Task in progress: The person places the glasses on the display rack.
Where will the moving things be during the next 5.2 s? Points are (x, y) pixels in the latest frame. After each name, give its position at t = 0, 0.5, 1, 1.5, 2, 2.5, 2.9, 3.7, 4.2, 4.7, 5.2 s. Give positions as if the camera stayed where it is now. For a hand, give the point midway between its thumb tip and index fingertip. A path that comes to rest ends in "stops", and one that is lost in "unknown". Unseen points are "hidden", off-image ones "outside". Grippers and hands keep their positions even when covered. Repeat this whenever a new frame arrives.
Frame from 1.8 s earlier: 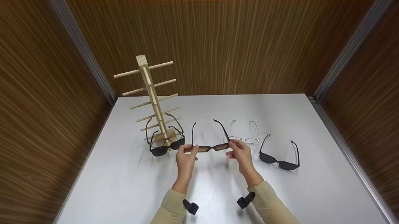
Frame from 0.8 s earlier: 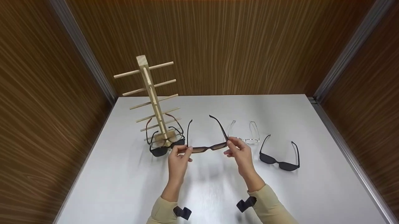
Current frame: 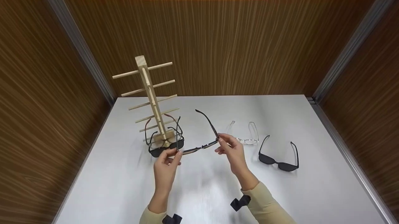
brown-tinted sunglasses: (201, 147) (191, 147) (181, 145) (173, 142) (169, 136) (164, 130) stops
left hand: (184, 149) (173, 150) (163, 148) (155, 145) (151, 138) (147, 133) (146, 131) (145, 132) (142, 134) (142, 141) (150, 146)
right hand: (222, 136) (212, 134) (202, 131) (194, 127) (190, 122) (186, 118) (184, 118) (184, 119) (188, 120) (195, 123) (201, 130)

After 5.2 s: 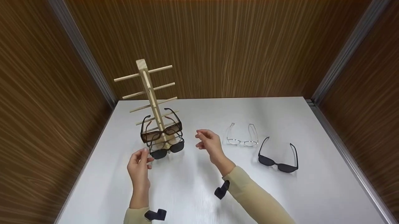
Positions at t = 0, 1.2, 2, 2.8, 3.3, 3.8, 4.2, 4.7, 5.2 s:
left hand: (151, 147) (176, 153) (192, 154) (205, 153) (214, 151) (220, 147) (223, 143) (232, 143) (243, 143)
right hand: (200, 131) (215, 144) (229, 148) (244, 149) (250, 148) (252, 145) (253, 143) (263, 144) (279, 146)

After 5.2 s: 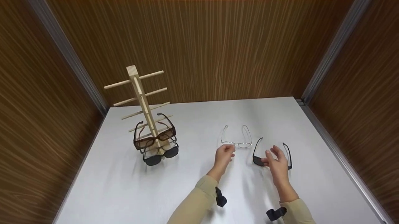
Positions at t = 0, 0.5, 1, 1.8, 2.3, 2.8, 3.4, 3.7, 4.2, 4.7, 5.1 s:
black sunglasses: (268, 164) (268, 164) (268, 164) (271, 164) (269, 165) (267, 163) (260, 161) (256, 161) (249, 159) (240, 158) (231, 156)
left hand: (238, 145) (248, 147) (256, 153) (259, 154) (257, 156) (254, 153) (247, 152) (243, 152) (236, 151) (226, 151) (217, 151)
right hand: (273, 147) (291, 153) (299, 161) (292, 166) (291, 166) (289, 162) (281, 160) (277, 159) (270, 157) (261, 154) (252, 151)

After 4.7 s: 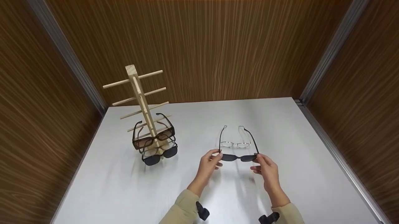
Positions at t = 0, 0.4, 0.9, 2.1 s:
black sunglasses: (239, 157) (230, 156) (220, 155) (195, 146)
left hand: (225, 151) (216, 151) (205, 150) (175, 146)
right hand: (260, 153) (251, 151) (241, 147) (216, 134)

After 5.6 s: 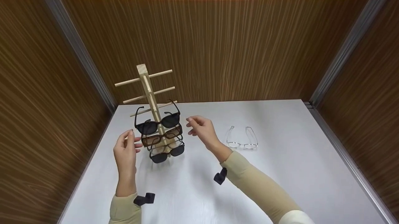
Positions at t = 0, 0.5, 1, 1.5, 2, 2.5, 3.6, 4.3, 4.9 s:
left hand: (136, 129) (141, 139) (160, 146) (177, 150) (189, 151) (200, 151) (215, 145) (223, 141) (226, 141)
right hand: (191, 119) (197, 126) (209, 134) (218, 140) (228, 144) (240, 146) (264, 146) stops

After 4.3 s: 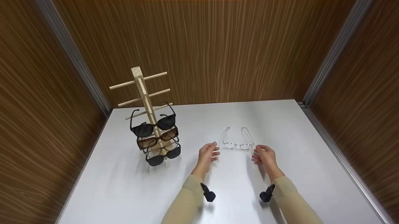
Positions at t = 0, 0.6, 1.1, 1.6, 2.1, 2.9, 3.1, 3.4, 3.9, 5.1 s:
thin silver wire-frame glasses: (238, 145) (238, 145) (238, 145) (238, 145) (238, 145) (238, 146) (238, 146) (237, 147) (236, 145) (227, 140)
left hand: (219, 142) (222, 142) (225, 141) (228, 142) (228, 142) (228, 144) (228, 144) (226, 143) (224, 142) (212, 139)
right hand: (260, 145) (258, 144) (256, 144) (255, 145) (255, 145) (254, 146) (254, 146) (253, 146) (253, 144) (245, 137)

